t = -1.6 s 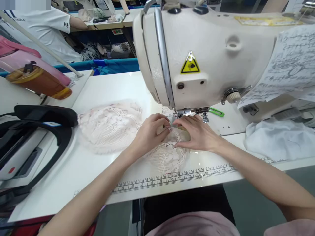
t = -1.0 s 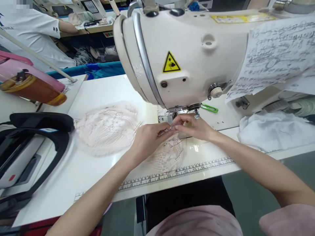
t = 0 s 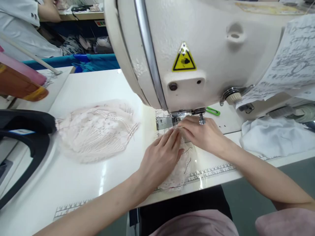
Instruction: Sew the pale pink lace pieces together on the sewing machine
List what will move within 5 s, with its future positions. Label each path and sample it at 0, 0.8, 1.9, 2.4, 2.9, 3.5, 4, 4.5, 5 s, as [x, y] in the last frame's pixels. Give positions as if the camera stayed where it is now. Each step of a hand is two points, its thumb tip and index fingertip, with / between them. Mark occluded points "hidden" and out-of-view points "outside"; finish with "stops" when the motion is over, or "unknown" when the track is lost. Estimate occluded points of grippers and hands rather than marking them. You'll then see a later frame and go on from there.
pale pink lace piece: [179, 167] [176, 156] [172, 152] [167, 135] [168, 131] [165, 130] [164, 129] [160, 126] [160, 124]
left hand: [181, 146]/[181, 133] [178, 139]/[177, 125] [177, 138]/[177, 125] [157, 158]/[161, 154] [171, 140]/[176, 142] [171, 145]/[177, 138] [174, 142]/[178, 135] [164, 141]/[169, 136] [165, 138]/[169, 131]
right hand: [186, 126]/[182, 127] [191, 125]/[179, 119] [188, 124]/[179, 124] [189, 139]/[183, 139] [185, 136]/[180, 139] [183, 137]/[180, 140] [182, 134]/[180, 135] [175, 139]/[173, 143] [177, 134]/[174, 138]

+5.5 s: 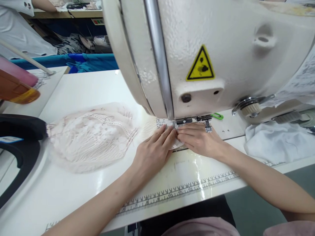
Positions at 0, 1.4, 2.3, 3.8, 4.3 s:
right hand: [182, 137]/[178, 141] [183, 135]/[175, 137] [178, 139]/[172, 143] [189, 128]/[184, 129] [183, 134]/[175, 135]

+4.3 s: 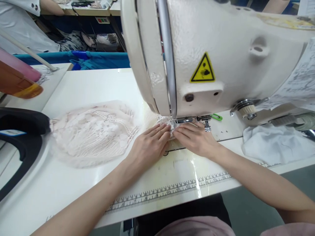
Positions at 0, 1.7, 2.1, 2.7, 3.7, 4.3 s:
pale pink lace piece: [161, 122] [157, 118] [158, 118] [158, 119] [153, 115] [151, 120]
left hand: [170, 138]/[173, 134] [173, 138]/[177, 127] [172, 138]/[178, 128] [174, 138]/[175, 127] [173, 137]/[174, 124] unknown
right hand: [183, 133]/[175, 134] [188, 128]/[182, 129] unknown

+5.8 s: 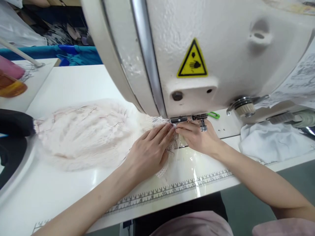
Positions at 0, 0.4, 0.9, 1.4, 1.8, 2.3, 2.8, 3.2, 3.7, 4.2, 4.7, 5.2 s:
pale pink lace piece: [162, 147] [163, 144] [167, 144] [166, 143] [161, 140] [162, 131] [161, 132] [162, 134] [163, 134] [163, 135] [162, 130] [160, 130]
left hand: [166, 146]/[175, 129] [166, 141]/[173, 125] [165, 141]/[172, 125] [166, 142]/[174, 127] [153, 171]/[163, 165] [163, 140]/[167, 141] [162, 142]/[174, 132] [161, 144]/[175, 131] [161, 142]/[174, 128] [165, 142]/[174, 128] [164, 143]/[174, 131] [156, 142]/[170, 128]
right hand: [187, 129]/[178, 131] [185, 129]/[177, 127] [185, 129]/[177, 128] [185, 128]/[176, 130] [183, 137]/[175, 140] [184, 135]/[175, 138] [179, 135]/[173, 140] [179, 136]/[173, 141] [181, 133]/[175, 139] [184, 130]/[182, 135] [181, 132]/[175, 135] [177, 134]/[171, 137]

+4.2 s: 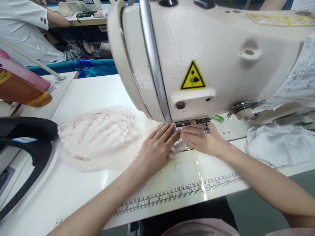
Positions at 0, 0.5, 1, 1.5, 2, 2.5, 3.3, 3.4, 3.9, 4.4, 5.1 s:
pale pink lace piece: [168, 138] [167, 133] [166, 133] [164, 133] [165, 131] [165, 129] [162, 128] [162, 127] [162, 131] [161, 131] [161, 128]
left hand: [171, 145]/[179, 131] [169, 146]/[179, 134] [162, 145]/[175, 132] [170, 146]/[175, 131] [173, 147]/[176, 131] [174, 145]/[176, 129] [165, 141]/[172, 138] [165, 140]/[172, 138] [168, 148]/[168, 149] [170, 150]/[169, 153] [169, 149]/[177, 132]
right hand: [189, 133]/[187, 138] [186, 135]/[180, 138] [182, 137]/[176, 140] [185, 136]/[178, 139] [187, 133]/[181, 135] [191, 131]/[183, 132] [187, 134]/[177, 137] [185, 135]/[177, 137] [175, 149]/[174, 148] [177, 150]/[176, 153] [176, 146]/[176, 152]

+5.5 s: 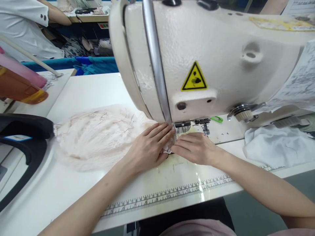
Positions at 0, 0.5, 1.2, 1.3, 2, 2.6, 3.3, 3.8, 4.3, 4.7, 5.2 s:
pale pink lace piece: [160, 128] [161, 128] [158, 124] [157, 123] [152, 120] [151, 119] [151, 117] [151, 118] [150, 118] [150, 119] [149, 115]
left hand: [168, 148]/[176, 132] [172, 148]/[176, 131] [172, 148]/[179, 136] [172, 146]/[177, 138] [169, 140]/[173, 134] [170, 140]/[175, 130] [170, 139]/[175, 128] stops
right hand: [177, 145]/[177, 151] [186, 138]/[182, 144] [190, 134]/[182, 139] [187, 137]/[180, 142] [183, 137]/[177, 141] [185, 132]/[180, 134] [183, 127]/[179, 129] [179, 135]/[178, 131] [179, 136]/[177, 131] [178, 135]/[178, 127] [184, 132]/[182, 128]

